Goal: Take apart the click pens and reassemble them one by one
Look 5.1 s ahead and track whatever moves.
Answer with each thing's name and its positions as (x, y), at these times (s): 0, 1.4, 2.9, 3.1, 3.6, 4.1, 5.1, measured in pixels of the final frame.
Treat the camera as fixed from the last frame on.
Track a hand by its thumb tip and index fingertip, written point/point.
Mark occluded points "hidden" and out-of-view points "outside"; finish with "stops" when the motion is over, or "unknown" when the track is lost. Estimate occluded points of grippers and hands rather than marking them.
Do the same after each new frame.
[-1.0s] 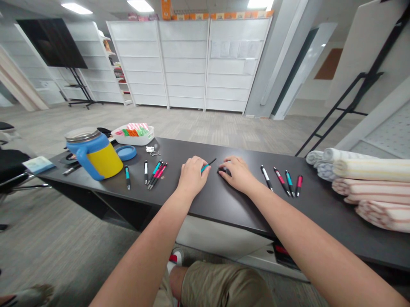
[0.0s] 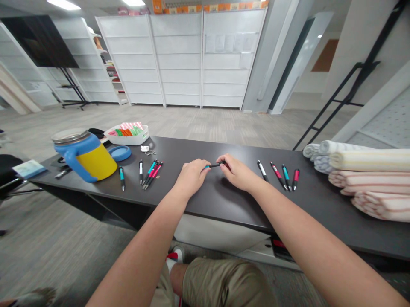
right hand: (222, 166)/(217, 164) (219, 169)/(214, 168) (224, 168)/(231, 160) (223, 170)/(231, 161) (222, 171)/(232, 163) (220, 173)/(229, 166) (227, 170)/(226, 170)

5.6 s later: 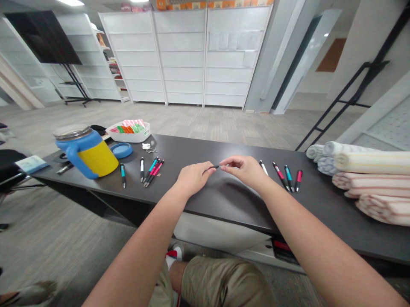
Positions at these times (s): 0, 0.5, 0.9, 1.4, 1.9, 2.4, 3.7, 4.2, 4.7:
teal click pen with black grip: (210, 168) (211, 169) (212, 169) (213, 170) (212, 167) (216, 157) (230, 162) (241, 162) (248, 164)
left hand: (214, 170)/(212, 172) (215, 171)/(212, 173) (215, 172)/(212, 173) (216, 173)/(214, 173) (214, 170)/(215, 170) (210, 166)/(208, 158) unknown
right hand: (221, 169)/(220, 166) (220, 169)/(219, 170) (221, 166)/(222, 172) (221, 166)/(225, 178) (223, 164)/(230, 174) (231, 156)/(231, 163) (236, 169)/(235, 166) (244, 168)/(243, 169) (262, 172)/(262, 172)

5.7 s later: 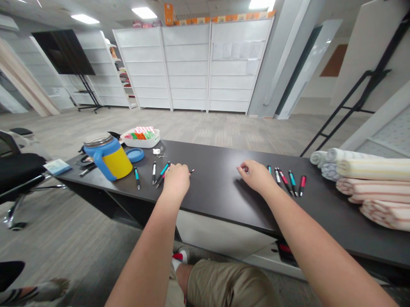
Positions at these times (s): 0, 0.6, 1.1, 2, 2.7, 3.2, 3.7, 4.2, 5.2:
red click pen with black grip: (180, 174) (224, 175) (221, 173) (220, 175) (219, 174) (218, 174) (218, 173) (218, 164) (221, 162)
left hand: (189, 173)/(188, 174) (227, 177)/(226, 176) (225, 173)/(221, 176) (224, 175)/(221, 177) (223, 174)/(219, 177) (223, 174)/(219, 176) (223, 173)/(219, 176) (220, 165)/(221, 164) (215, 159)/(209, 163)
right hand: (239, 169)/(241, 172) (228, 168)/(238, 179) (229, 169)/(231, 177) (227, 174)/(228, 176) (230, 171)/(230, 172) (233, 170)/(228, 169) (233, 170)/(232, 171) (233, 170)/(232, 167) (236, 159)/(241, 171)

